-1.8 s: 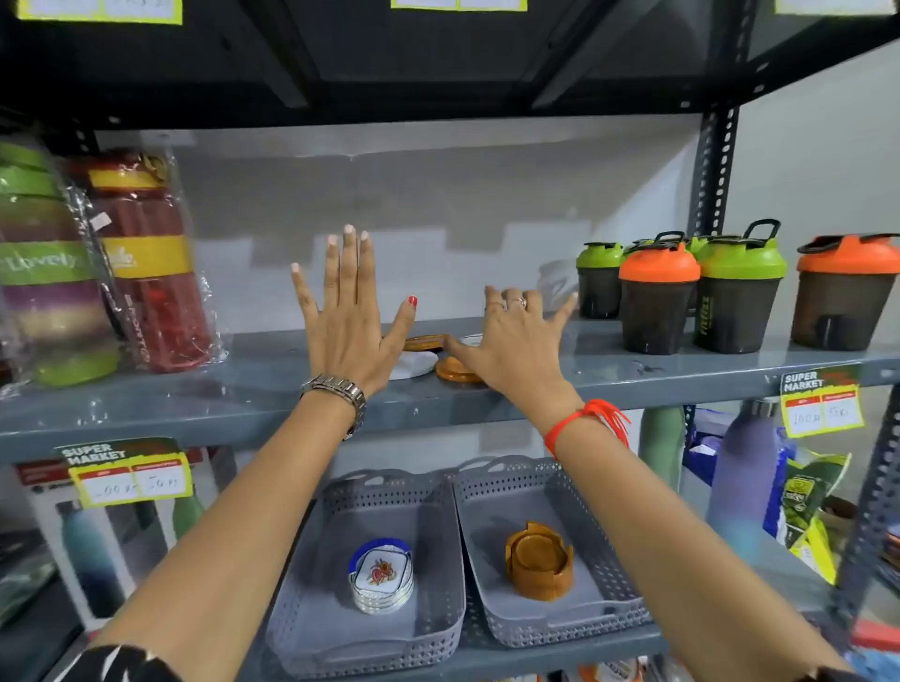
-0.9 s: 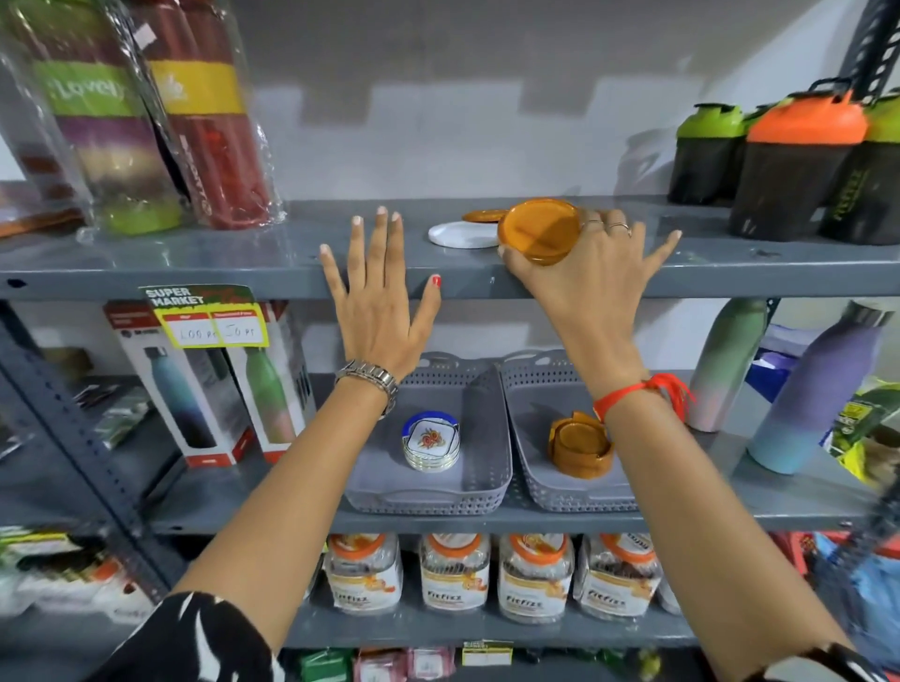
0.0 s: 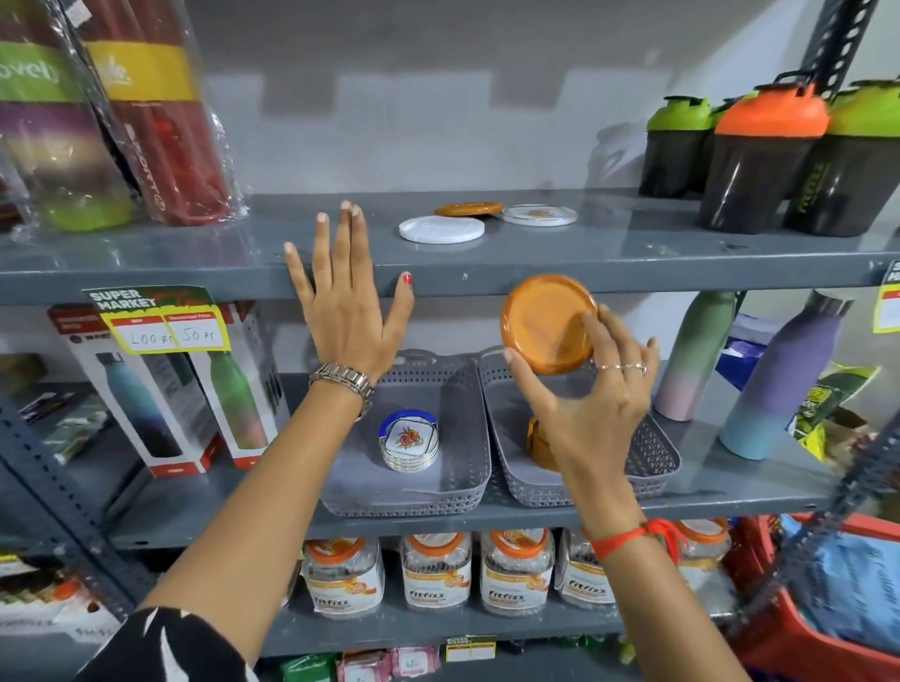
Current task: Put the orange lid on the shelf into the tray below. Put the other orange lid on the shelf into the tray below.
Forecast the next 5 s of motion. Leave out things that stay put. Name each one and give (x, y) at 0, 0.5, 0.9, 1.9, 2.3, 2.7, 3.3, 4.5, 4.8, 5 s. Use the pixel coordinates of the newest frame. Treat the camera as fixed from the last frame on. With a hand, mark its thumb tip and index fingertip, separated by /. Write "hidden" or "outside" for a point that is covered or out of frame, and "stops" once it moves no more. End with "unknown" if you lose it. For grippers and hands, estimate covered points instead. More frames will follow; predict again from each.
round orange lid: (550, 323) (558, 424) (552, 429) (545, 416) (545, 416) (545, 416) (545, 416) hidden hidden hidden
round orange lid: (468, 210) (468, 210) (468, 210) (464, 212) (466, 218) (462, 217) (485, 185) (560, 419) stops
left hand: (401, 266)/(350, 206) (401, 269)/(352, 213) (400, 269)/(350, 214) (399, 272)/(359, 219) (401, 268)/(362, 219) stops
right hand: (513, 350)/(576, 317) (542, 430)/(579, 433) (539, 437)/(571, 426) (425, 189)/(475, 179) (430, 206)/(480, 202) (428, 205)/(481, 193) (430, 207)/(527, 143) (539, 422)/(582, 411) (537, 435)/(581, 415) (535, 436)/(580, 419)

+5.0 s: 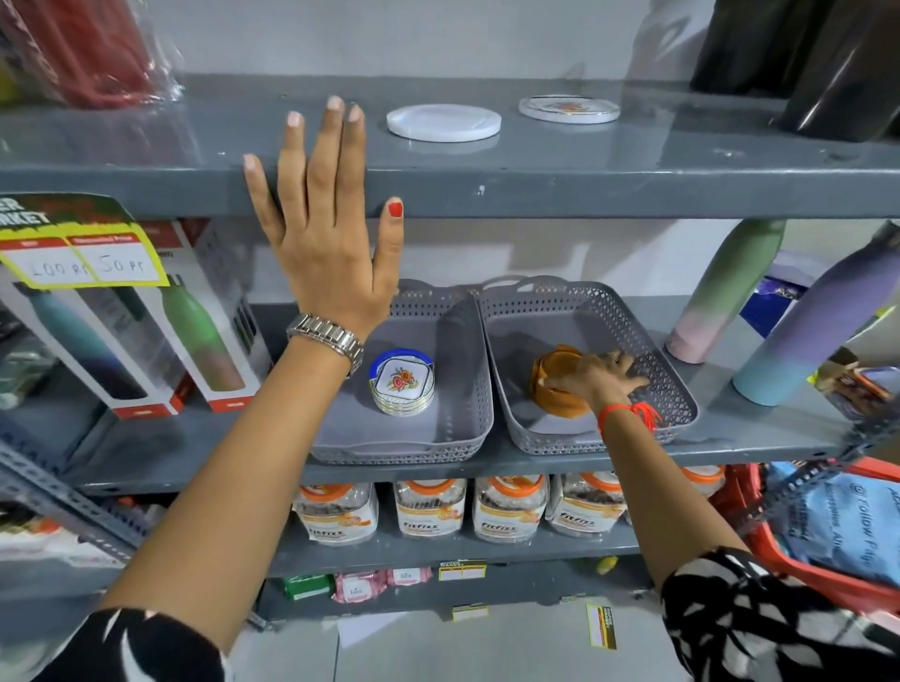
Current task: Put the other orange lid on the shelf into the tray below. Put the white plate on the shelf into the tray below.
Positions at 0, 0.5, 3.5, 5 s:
small white floral plate: (443, 122) (443, 122) (562, 245) (402, 382)
right hand: (540, 381)/(589, 362) (515, 292)/(524, 287) (613, 253)/(459, 269) (411, 368)/(392, 365)

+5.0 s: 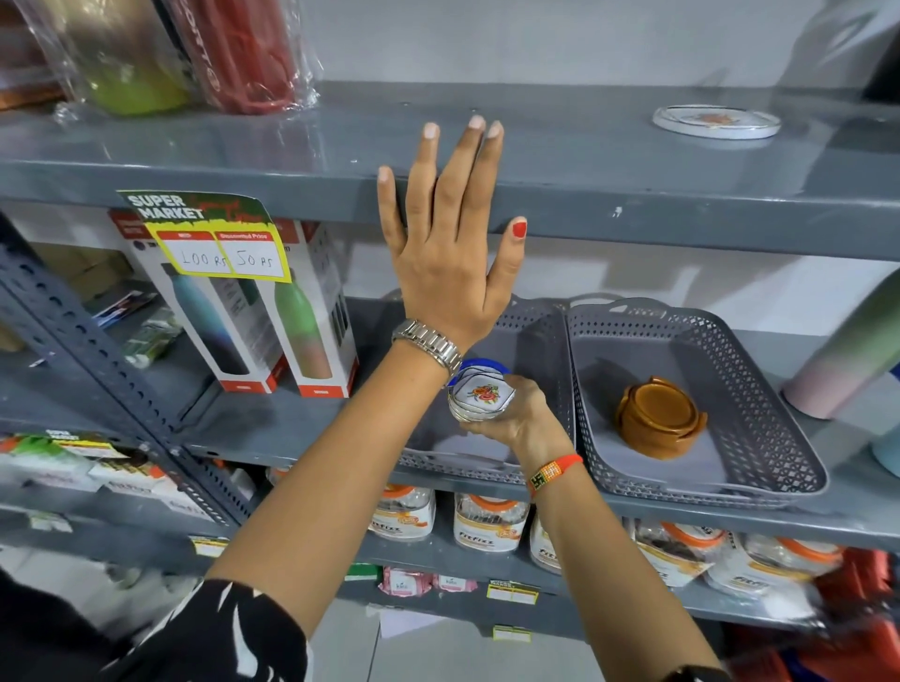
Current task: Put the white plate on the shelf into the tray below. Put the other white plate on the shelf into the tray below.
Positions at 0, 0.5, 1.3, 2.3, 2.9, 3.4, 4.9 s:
small white floral plate: (716, 121) (716, 121) (716, 121) (741, 22) outside (654, 270) (477, 380)
left hand: (518, 199)/(480, 128) (517, 200)/(478, 128) (514, 200)/(484, 122) (516, 198)/(483, 122) (518, 199)/(485, 120) (516, 203)/(487, 121) (447, 329)/(477, 366)
right hand: (492, 381)/(474, 376) (492, 376)/(457, 378) (729, 54)/(695, 45) (677, 60)/outside outside (590, 323)/(733, 233) (451, 393)/(515, 350)

